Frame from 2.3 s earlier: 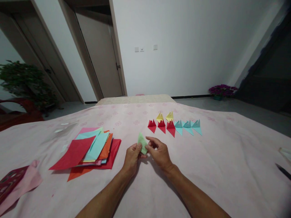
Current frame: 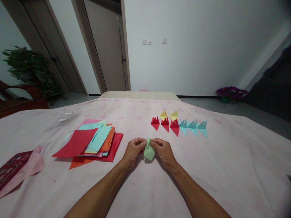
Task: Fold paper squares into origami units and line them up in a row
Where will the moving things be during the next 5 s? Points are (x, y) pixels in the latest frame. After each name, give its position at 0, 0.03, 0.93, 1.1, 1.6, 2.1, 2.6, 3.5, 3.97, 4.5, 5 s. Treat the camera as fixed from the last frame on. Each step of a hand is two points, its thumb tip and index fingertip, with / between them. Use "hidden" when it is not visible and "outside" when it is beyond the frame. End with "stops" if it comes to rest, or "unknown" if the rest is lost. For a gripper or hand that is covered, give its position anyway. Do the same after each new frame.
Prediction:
light green folded paper: (149, 151) (149, 151) (149, 152) (149, 152) (150, 154) (151, 153) (151, 153) (150, 154) (153, 152) (150, 152) (156, 146)
left hand: (148, 142)/(147, 144) (148, 142)/(147, 144) (148, 142)/(146, 145) (148, 142)/(146, 145) (150, 144)/(148, 147) (151, 151)/(149, 149) (151, 146)/(151, 149) (150, 145)/(148, 149) (152, 147)/(152, 148) (151, 147)/(151, 148) (155, 157)/(157, 146)
right hand: (150, 142)/(148, 142) (150, 142)/(148, 143) (150, 143)/(148, 144) (149, 143)/(148, 145) (149, 144)/(149, 145) (151, 142)/(152, 144) (152, 142)/(152, 143) (150, 142)/(151, 145) (153, 138)/(154, 140) (152, 139)/(153, 143) (159, 138)/(160, 141)

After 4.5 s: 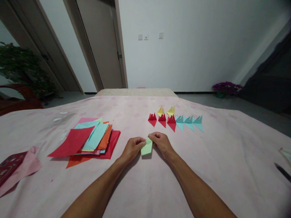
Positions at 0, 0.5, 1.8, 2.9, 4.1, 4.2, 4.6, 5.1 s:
light green folded paper: (147, 147) (153, 142) (154, 141) (137, 152) (141, 148) (141, 149) (144, 148) (143, 153)
left hand: (148, 142)/(149, 144) (152, 152)/(154, 141) (152, 145)/(150, 138) (139, 155)/(139, 151) (142, 154)/(142, 154) (141, 153)/(142, 153) (142, 154)/(144, 150) (143, 155)/(142, 154)
right hand: (149, 135)/(150, 139) (156, 134)/(157, 137) (164, 142)/(163, 136) (164, 142)/(163, 143) (145, 153)/(146, 151) (145, 152)/(145, 151) (147, 147)/(147, 150) (143, 151)/(144, 153)

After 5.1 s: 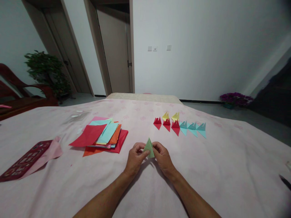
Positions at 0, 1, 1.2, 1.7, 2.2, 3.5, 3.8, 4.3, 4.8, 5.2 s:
light green folded paper: (149, 149) (150, 156) (152, 157) (154, 157) (146, 149) (148, 145) stops
left hand: (149, 151)/(148, 150) (149, 150)/(150, 154) (152, 153)/(152, 156) (156, 158)/(152, 161) (141, 142)/(139, 144) (143, 143)/(144, 152) (146, 139)/(144, 145) stops
right hand: (150, 147)/(150, 149) (151, 148)/(151, 149) (152, 147)/(154, 151) (156, 144)/(155, 149) (153, 148)/(155, 154) (154, 149)/(157, 156) (155, 149)/(158, 156) (155, 150)/(157, 156) (153, 151)/(155, 158) (154, 152)/(157, 158)

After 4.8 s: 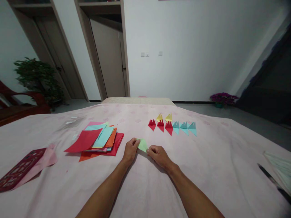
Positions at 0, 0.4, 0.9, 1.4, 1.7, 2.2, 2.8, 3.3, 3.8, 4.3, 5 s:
light green folded paper: (143, 145) (144, 146) (144, 147) (145, 149) (144, 143) (147, 143) stops
left hand: (140, 140)/(139, 145) (142, 140)/(140, 146) (142, 141)/(140, 146) (143, 142)/(141, 146) (144, 137)/(140, 141) (146, 135)/(144, 140) (146, 138)/(147, 138) (145, 142)/(147, 139) (145, 138)/(145, 139) (143, 138)/(143, 136) (145, 140)/(147, 135)
right hand: (147, 151)/(149, 157) (148, 152)/(151, 157) (148, 153)/(150, 158) (153, 142)/(150, 148) (155, 140)/(152, 141) (148, 137)/(147, 136) (153, 138)/(150, 139) (153, 140)/(149, 138) (152, 138)/(151, 139) (152, 137)/(153, 138) (150, 138)/(149, 136)

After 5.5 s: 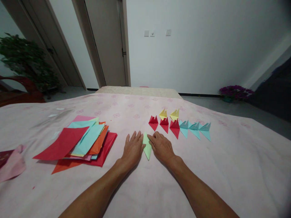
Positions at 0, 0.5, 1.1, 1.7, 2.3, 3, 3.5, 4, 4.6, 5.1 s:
left hand: (144, 145)/(144, 136) (143, 145)/(144, 136) (143, 145)/(144, 136) (143, 145)/(145, 136) (145, 144)/(146, 136) (145, 145)/(147, 137) (145, 145)/(147, 137) (145, 146)/(147, 134) (146, 143)/(147, 132) (145, 137)/(147, 129)
right hand: (151, 141)/(148, 138) (151, 141)/(148, 137) (150, 140)/(147, 137) (150, 140)/(147, 138) (150, 139)/(147, 136) (151, 139)/(145, 133) (152, 137)/(148, 137) (154, 141)/(149, 140) (153, 151)/(150, 153) (151, 149)/(146, 149)

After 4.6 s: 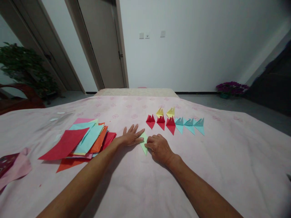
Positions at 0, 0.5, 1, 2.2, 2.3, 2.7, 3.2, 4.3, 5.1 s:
left hand: (143, 140)/(144, 130) (143, 134)/(144, 127) (136, 123)/(137, 121) unknown
right hand: (150, 147)/(147, 149) (148, 145)/(144, 145) (148, 145)/(145, 146) (148, 145)/(144, 145) (148, 145)/(144, 146) (148, 144)/(145, 146) (147, 142)/(144, 140) (147, 142)/(143, 141) (155, 140)/(150, 140)

